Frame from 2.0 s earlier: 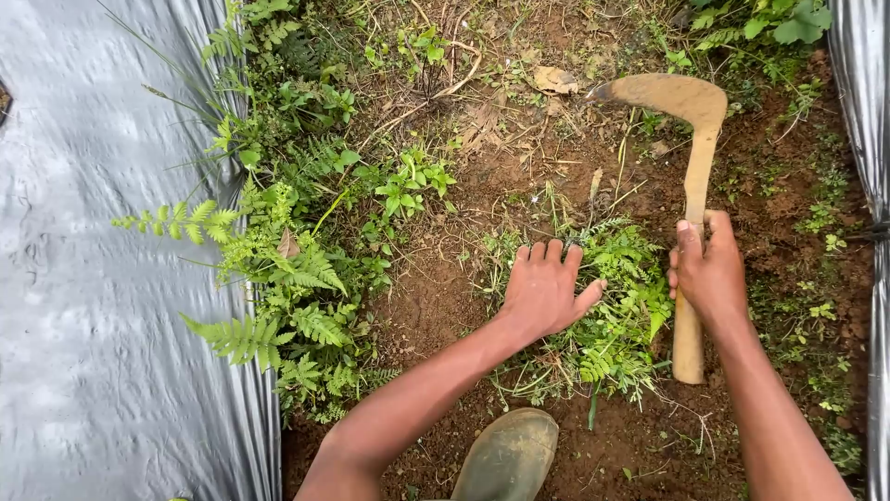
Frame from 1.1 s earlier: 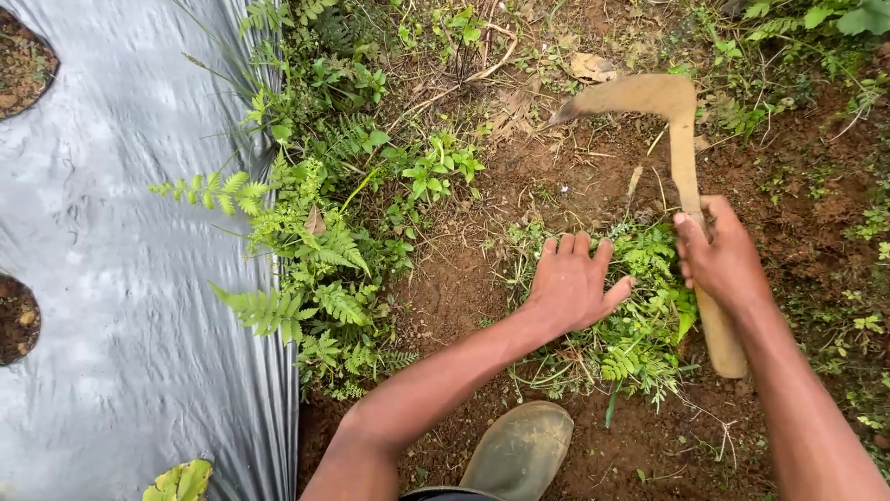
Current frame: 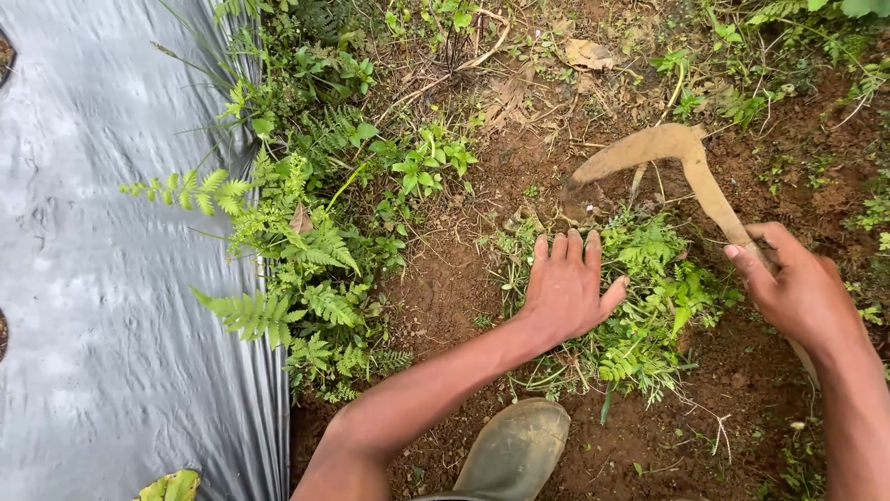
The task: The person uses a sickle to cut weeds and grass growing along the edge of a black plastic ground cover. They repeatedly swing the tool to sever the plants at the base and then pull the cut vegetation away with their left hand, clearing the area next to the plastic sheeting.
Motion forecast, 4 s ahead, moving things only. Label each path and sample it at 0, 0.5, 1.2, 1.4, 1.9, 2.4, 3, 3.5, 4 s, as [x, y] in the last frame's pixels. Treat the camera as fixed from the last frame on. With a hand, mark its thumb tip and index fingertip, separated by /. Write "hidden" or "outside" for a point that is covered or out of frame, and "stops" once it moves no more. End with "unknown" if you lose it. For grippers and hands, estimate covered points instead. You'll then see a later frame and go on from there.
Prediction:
sickle with wooden handle: [716, 206] [709, 195] [707, 241] [713, 240] [703, 290] [770, 286] [791, 311] outside outside
pile of cut weeds and ferns: [616, 303] [616, 305] [620, 305] [617, 305] [610, 307] [614, 312] [598, 288] [584, 248] [572, 235]
left hand: [629, 281]/[592, 230] [629, 280]/[593, 238] [632, 283]/[609, 234] [633, 284]/[599, 244] [642, 280]/[607, 231] [672, 299]/[667, 250] [682, 423]/[731, 387] [676, 324]/[719, 304] [672, 301]/[668, 273]
right hand: [735, 255]/[733, 247] [714, 233]/[712, 233] [742, 298]/[736, 283] [742, 291]/[734, 277] [716, 341]/[714, 329] [763, 335]/[761, 325] [777, 363]/[792, 336] outside outside

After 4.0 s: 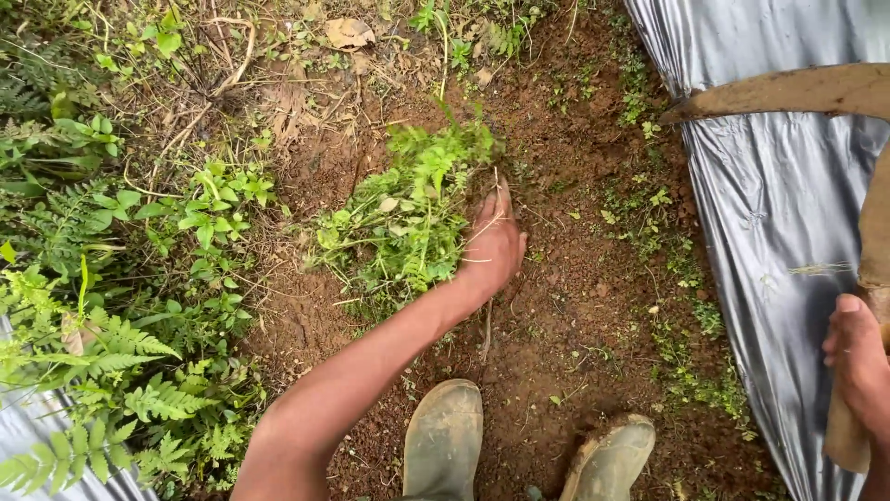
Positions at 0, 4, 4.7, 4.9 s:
sickle with wooden handle: [876, 216] outside [388, 60] [383, 134]
pile of cut weeds and ferns: [406, 216] [505, 145] stops
left hand: [516, 244]/[506, 218] [313, 208]/[268, 156] [265, 186]/[261, 191] [263, 196]/[262, 198]
right hand: [852, 301]/[830, 324] [567, 64]/[564, 29] [400, 147]/[395, 117] [381, 217]/[386, 181]

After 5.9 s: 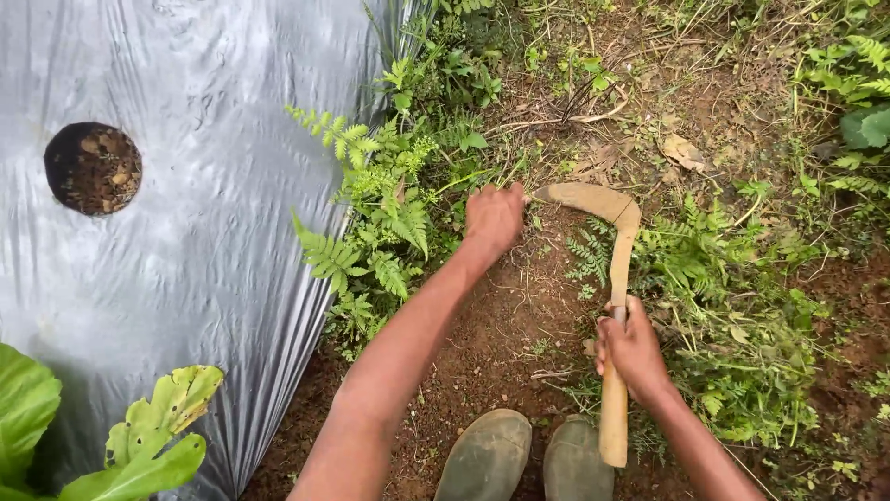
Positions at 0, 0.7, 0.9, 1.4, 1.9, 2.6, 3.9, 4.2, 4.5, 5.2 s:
sickle with wooden handle: [620, 270] [733, 235] [622, 281] [629, 238] [660, 219] [682, 230] [598, 284] [608, 272] [672, 244] [667, 213]
left hand: [513, 208]/[512, 212] [508, 207]/[512, 217] [515, 207]/[514, 215] [512, 206]/[512, 216] [513, 205]/[513, 216] [511, 206]/[510, 218] [507, 224]/[505, 237] [545, 240]/[530, 200] [540, 219]/[513, 187] [508, 213]/[513, 209]
right hand: [607, 322]/[607, 303] [670, 282]/[685, 280] [612, 336]/[612, 320] [615, 285]/[623, 271] [613, 275]/[620, 257] [646, 276]/[654, 270] [598, 337]/[595, 327] [608, 323]/[605, 308] [654, 294]/[655, 286] [636, 263]/[637, 256]

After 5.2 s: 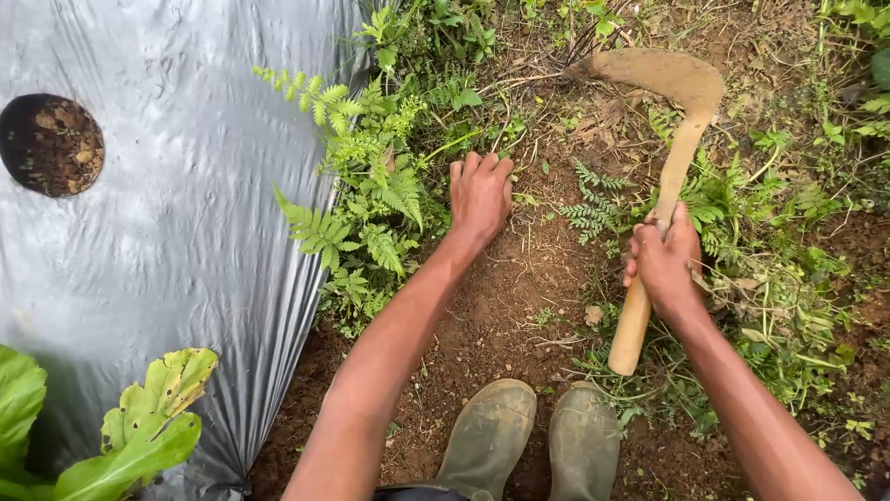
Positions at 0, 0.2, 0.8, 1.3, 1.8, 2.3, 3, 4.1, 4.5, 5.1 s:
sickle with wooden handle: [676, 170] [632, 217] [648, 201] [639, 238] [624, 251] [673, 198] [643, 150] [695, 150] [645, 167] [690, 167]
small tuft of grass and weeds: hidden hidden hidden hidden hidden [508, 153] [508, 155] [498, 160] [502, 172] [515, 192]
left hand: [505, 178]/[510, 174] [502, 181]/[510, 180] [502, 185]/[510, 179] [500, 186]/[507, 166] [499, 186]/[494, 145] [500, 174]/[456, 148] [490, 192]/[484, 177] [485, 188]/[489, 184] [487, 190]/[489, 188] [503, 215]/[500, 204]
right hand: [641, 226]/[643, 218] [631, 264]/[628, 262] [643, 253]/[642, 248] [640, 293]/[642, 306] [629, 307]/[633, 304] [668, 257]/[671, 248] [629, 209]/[626, 199] [633, 205]/[642, 187] [637, 222]/[633, 213] [645, 225]/[650, 220]

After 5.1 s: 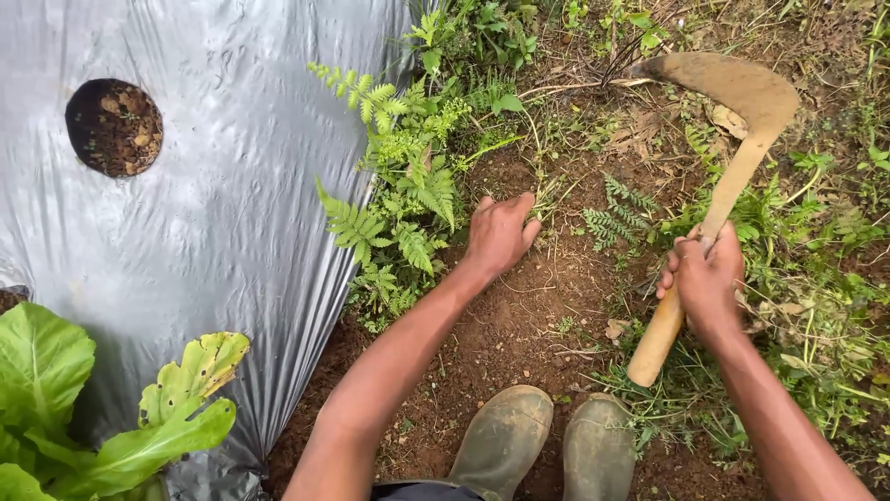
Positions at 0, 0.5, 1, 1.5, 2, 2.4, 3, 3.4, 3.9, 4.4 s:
sickle with wooden handle: [731, 184] [698, 189] [621, 223] [587, 241] [578, 252] [583, 232] [725, 210] [728, 201] [735, 189] [736, 198]
small tuft of grass and weeds: [548, 199] [549, 218] [551, 230] [550, 236] [559, 247] [558, 247] [537, 196] [620, 222] [644, 221] hidden
left hand: [535, 221]/[531, 209] [532, 243]/[527, 240] [534, 251]/[529, 249] [535, 257]/[532, 253] [549, 264]/[547, 258] [548, 262]/[546, 255] [548, 197]/[529, 202] [619, 249]/[602, 195] [641, 253]/[625, 206] [596, 220]/[573, 191]
right hand: [681, 239]/[686, 234] [675, 250]/[677, 246] [639, 273]/[642, 277] [608, 285]/[598, 267] [590, 302]/[591, 298] [597, 280]/[592, 261] [698, 276]/[702, 272] [692, 277]/[694, 266] [697, 264]/[698, 256] [701, 268]/[700, 258]

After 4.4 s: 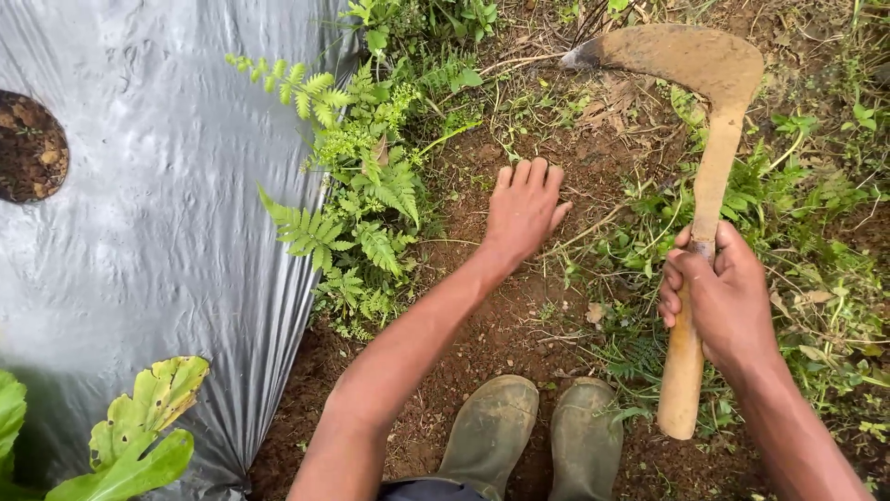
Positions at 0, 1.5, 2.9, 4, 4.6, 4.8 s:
sickle with wooden handle: [713, 178] [728, 207] [754, 186] [716, 155] [776, 158] [667, 192]
left hand: [572, 204]/[546, 174] [521, 210]/[525, 226] [604, 207]/[611, 193] [528, 105]/[546, 106] [533, 111]/[549, 116] [530, 110]/[547, 116]
right hand: [679, 255]/[677, 245] [705, 281]/[714, 281] [704, 243]/[714, 242] [669, 212]/[670, 197] [690, 196]/[706, 179] [645, 241]/[640, 238]

